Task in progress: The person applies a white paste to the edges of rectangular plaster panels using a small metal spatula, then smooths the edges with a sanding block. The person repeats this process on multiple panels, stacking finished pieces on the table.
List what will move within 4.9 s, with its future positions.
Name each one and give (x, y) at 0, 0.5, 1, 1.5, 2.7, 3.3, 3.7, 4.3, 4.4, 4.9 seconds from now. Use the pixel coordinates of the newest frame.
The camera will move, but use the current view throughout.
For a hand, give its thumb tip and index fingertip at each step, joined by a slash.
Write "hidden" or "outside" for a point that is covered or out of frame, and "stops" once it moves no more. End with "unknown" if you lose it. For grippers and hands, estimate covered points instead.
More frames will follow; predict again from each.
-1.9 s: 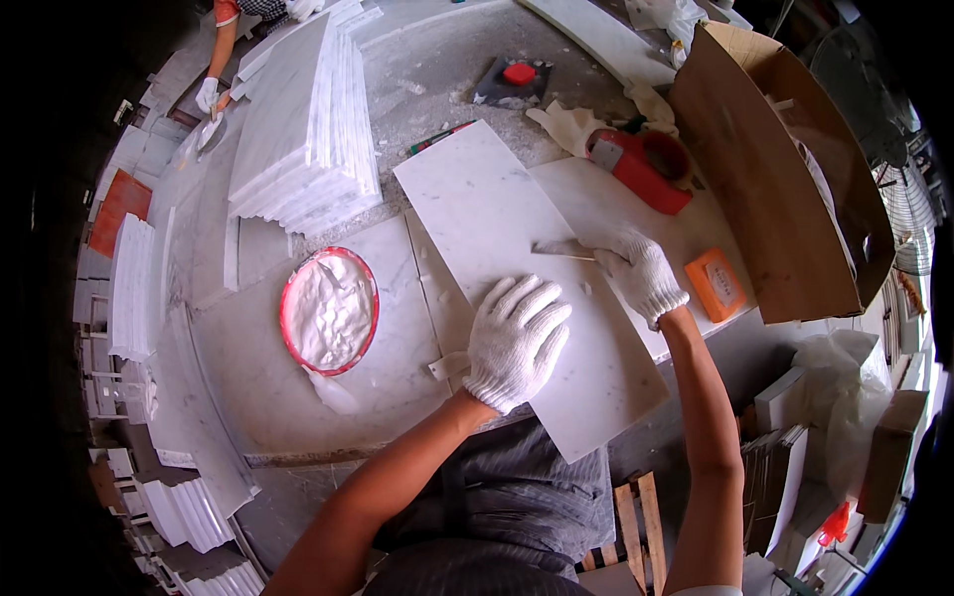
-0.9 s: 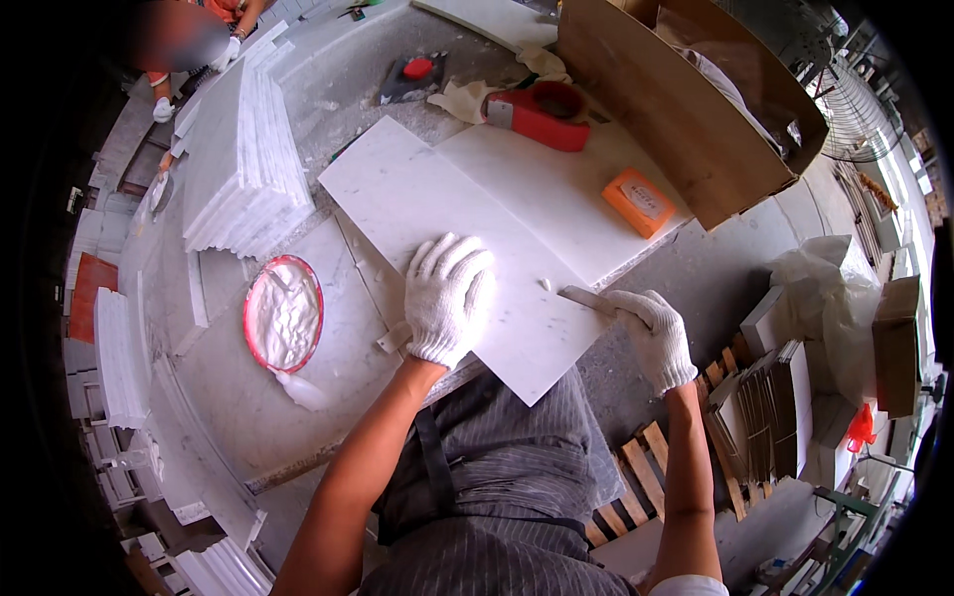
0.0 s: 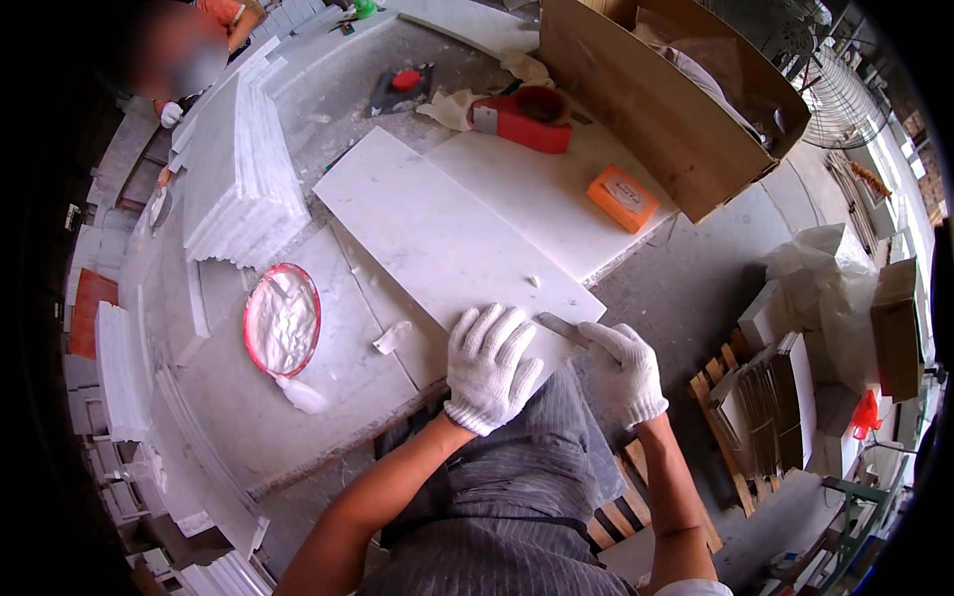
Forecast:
small flat metal spatula blade: (560, 326) (607, 347) (690, 346) (610, 320) (329, 316) (325, 329) (331, 324) (524, 262) (556, 253) (542, 238)
small translucent squeeze bottle: (303, 395) (303, 395) (303, 395) (303, 395) (303, 395) (303, 395) (303, 395) (303, 392) (301, 393) (347, 403)
left hand: (536, 361)/(530, 325) (537, 360)/(532, 328) (612, 456)/(633, 399) (504, 407)/(506, 386) (329, 415)/(295, 411) unknown
right hand: (601, 341)/(591, 321) (636, 361)/(626, 343) (694, 360)/(691, 337) (598, 354)/(587, 348) (356, 318)/(349, 303) (343, 323)/(341, 312) (350, 320)/(348, 312) (560, 273)/(555, 261) (589, 266)/(582, 254) (576, 251)/(571, 240)

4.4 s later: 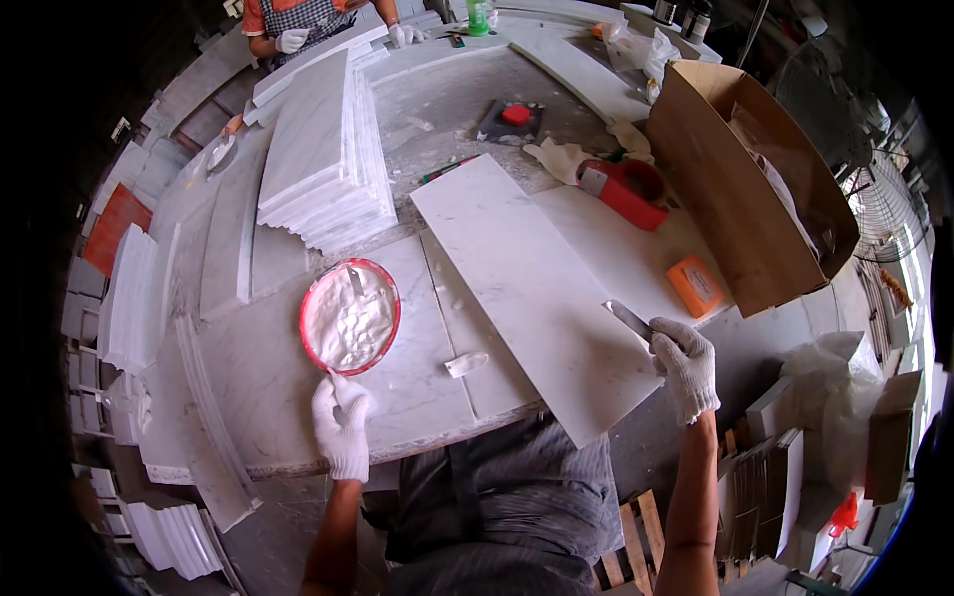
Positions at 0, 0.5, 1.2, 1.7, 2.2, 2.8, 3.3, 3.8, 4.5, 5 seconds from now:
small flat metal spatula blade: (630, 320) (618, 303) (626, 288) (581, 293) (575, 269) (621, 263) stops
small translucent squeeze bottle: (347, 393) (405, 417) (476, 384) (555, 348) (555, 347) (554, 278) (565, 282) (567, 282) (572, 283) (560, 279)
left hand: (360, 401)/(334, 381) (424, 419)/(400, 399) (505, 392)/(488, 364) (575, 357)/(561, 335) (575, 357)/(561, 333) (545, 292)/(543, 260) (548, 290)/(557, 268) (547, 291)/(560, 267) (548, 292)/(563, 269) (546, 292)/(548, 266)
right hand: (657, 338)/(651, 325) (645, 321)/(641, 310) (645, 308)/(639, 306) (612, 298)/(613, 295) (608, 275)/(610, 272) (644, 280)/(644, 278) (643, 280)/(643, 278) unknown

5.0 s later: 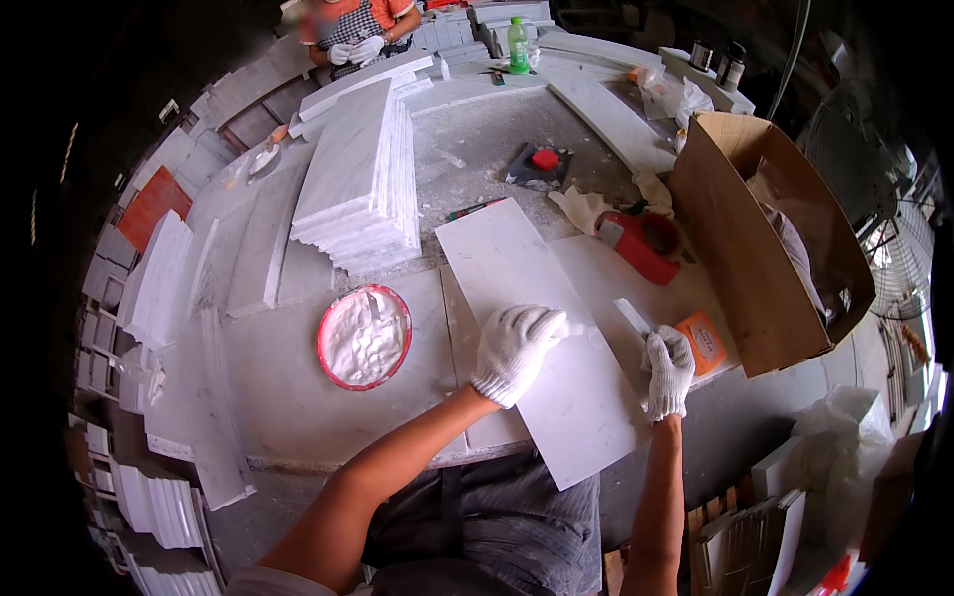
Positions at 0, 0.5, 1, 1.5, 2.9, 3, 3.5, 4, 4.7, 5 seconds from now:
small flat metal spatula blade: (634, 317) (645, 320) (648, 318) (658, 310) (700, 352) (676, 334) (582, 316) (579, 321) (587, 332) (575, 329)
small translucent squeeze bottle: (565, 328) (377, 406) stops
left hand: (553, 338)/(557, 313) (387, 412)/(375, 394) (373, 417)/(355, 399) (499, 441)/(492, 406) (595, 368)/(598, 313) (610, 434)/(627, 379) (576, 464)/(583, 434) (575, 462)/(584, 435) unknown
right hand: (655, 336)/(656, 334) (664, 337)/(664, 331) (664, 336)/(667, 329) (674, 336)/(674, 324) (689, 380)/(684, 365) (679, 367)/(678, 348) (613, 337)/(606, 320) (610, 336)/(600, 317) (621, 352)/(611, 334) (611, 341)/(600, 325)

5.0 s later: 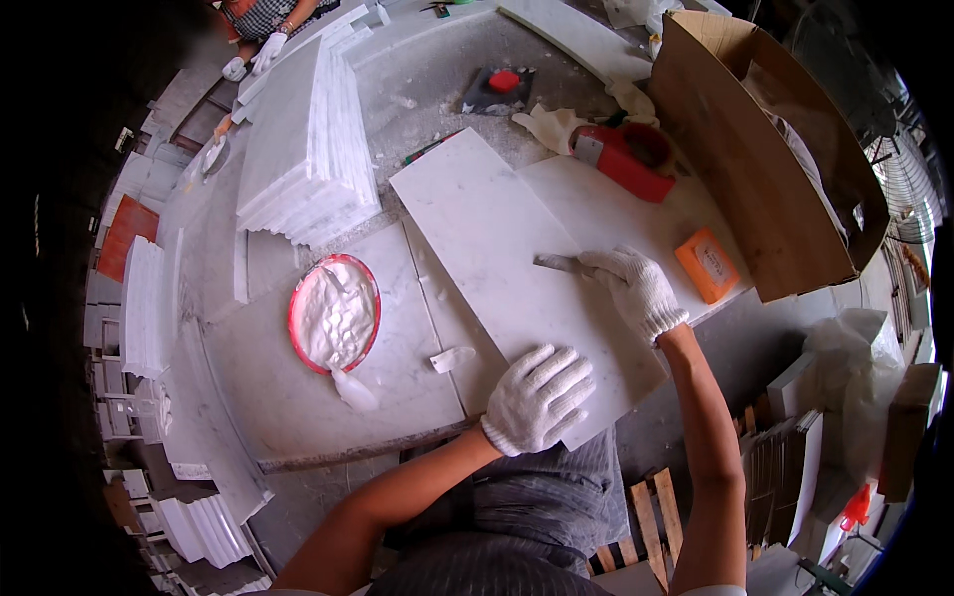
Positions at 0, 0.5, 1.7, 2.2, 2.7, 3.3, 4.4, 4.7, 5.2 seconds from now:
small flat metal spatula blade: (562, 264) (564, 249) (565, 270) (646, 290) (745, 395) (745, 389) (713, 371) (715, 355) (607, 273)
left hand: (584, 412)/(590, 381) (584, 413)/(590, 381) (582, 410)/(587, 380) (590, 408)/(596, 376) (587, 280)/(566, 223) (603, 416)/(609, 368) (615, 328)/(597, 277) (639, 464)/(643, 414) (551, 369)/(555, 340)
right hand: (605, 273)/(590, 256) (606, 260)/(590, 244) (605, 270)/(591, 256) (669, 314)/(662, 294) (738, 418)/(741, 394) (735, 416)/(738, 396) (709, 401)/(710, 383) (710, 386)/(714, 367) (642, 301)/(637, 280)

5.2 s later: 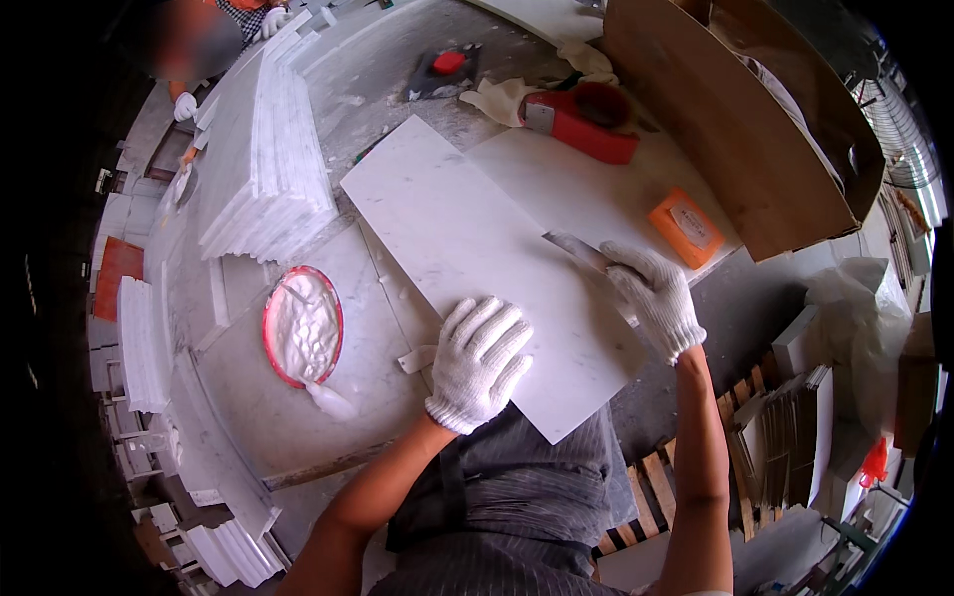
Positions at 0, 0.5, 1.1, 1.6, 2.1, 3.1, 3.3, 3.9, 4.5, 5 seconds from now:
small flat metal spatula blade: (575, 249) (532, 243) (670, 323) (653, 309) (647, 313) (470, 410) (458, 387) (338, 340) (342, 338) (347, 333)
left hand: (525, 359)/(525, 327) (526, 359)/(526, 332) (527, 363)/(526, 336) (526, 363)/(526, 338) (528, 357)/(527, 334) (470, 430)/(464, 427) (448, 438)/(439, 435) (358, 428)/(326, 418) (361, 410)/(324, 401) (360, 407)/(324, 398)
right hand: (617, 275)/(610, 252) (583, 256)/(571, 239) (678, 356)/(688, 324) (669, 342)/(674, 320) (662, 355)/(668, 329) (500, 427)/(493, 403) (486, 394)/(478, 375) (362, 336)/(356, 326) (360, 335)/(360, 323) (365, 334)/(365, 323)

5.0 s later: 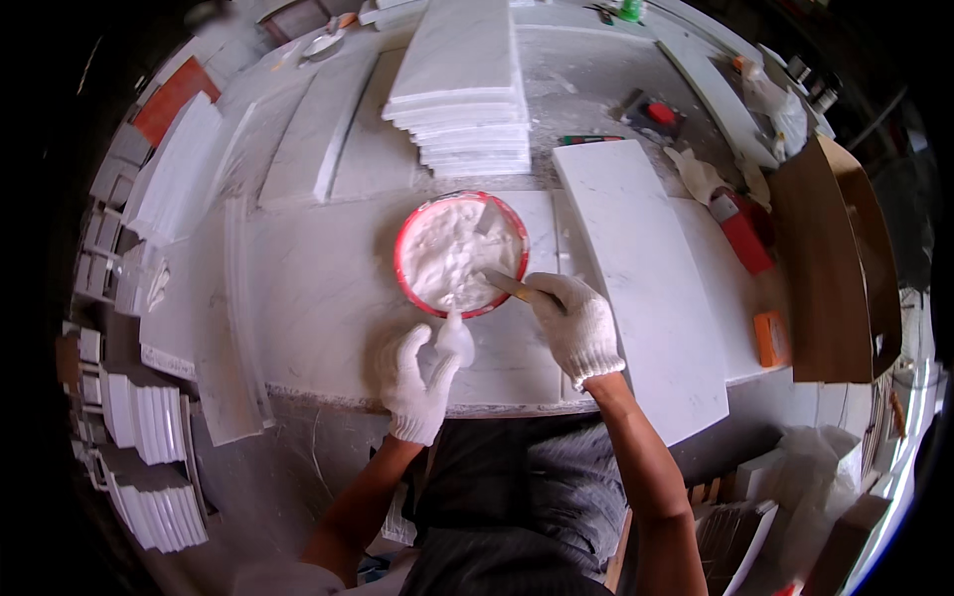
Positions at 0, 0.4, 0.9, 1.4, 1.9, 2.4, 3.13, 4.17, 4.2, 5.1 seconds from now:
small flat metal spatula blade: (510, 285) (587, 316) (717, 357) (708, 326) (729, 320) (685, 307) (687, 297) (714, 281) stops
small translucent squeeze bottle: (455, 340) (445, 339) (442, 342) (497, 377) (600, 366) (662, 353) (656, 352) (675, 290) (675, 290) (682, 294)
left hand: (453, 359)/(422, 334) (442, 355)/(416, 325) (444, 354)/(424, 322) (503, 380)/(493, 355) (603, 374)/(610, 357) (667, 363)/(675, 348) (662, 362)/(666, 343) (650, 292)/(674, 270) (650, 292)/(674, 270) (660, 293)/(679, 277)
right hand: (535, 295)/(532, 284) (624, 335)/(616, 322) (733, 380)/(730, 369) (725, 350)/(726, 336) (734, 348)/(727, 338) (708, 325)/(705, 320) (709, 317)/(706, 313) (726, 306)/(725, 304) stops

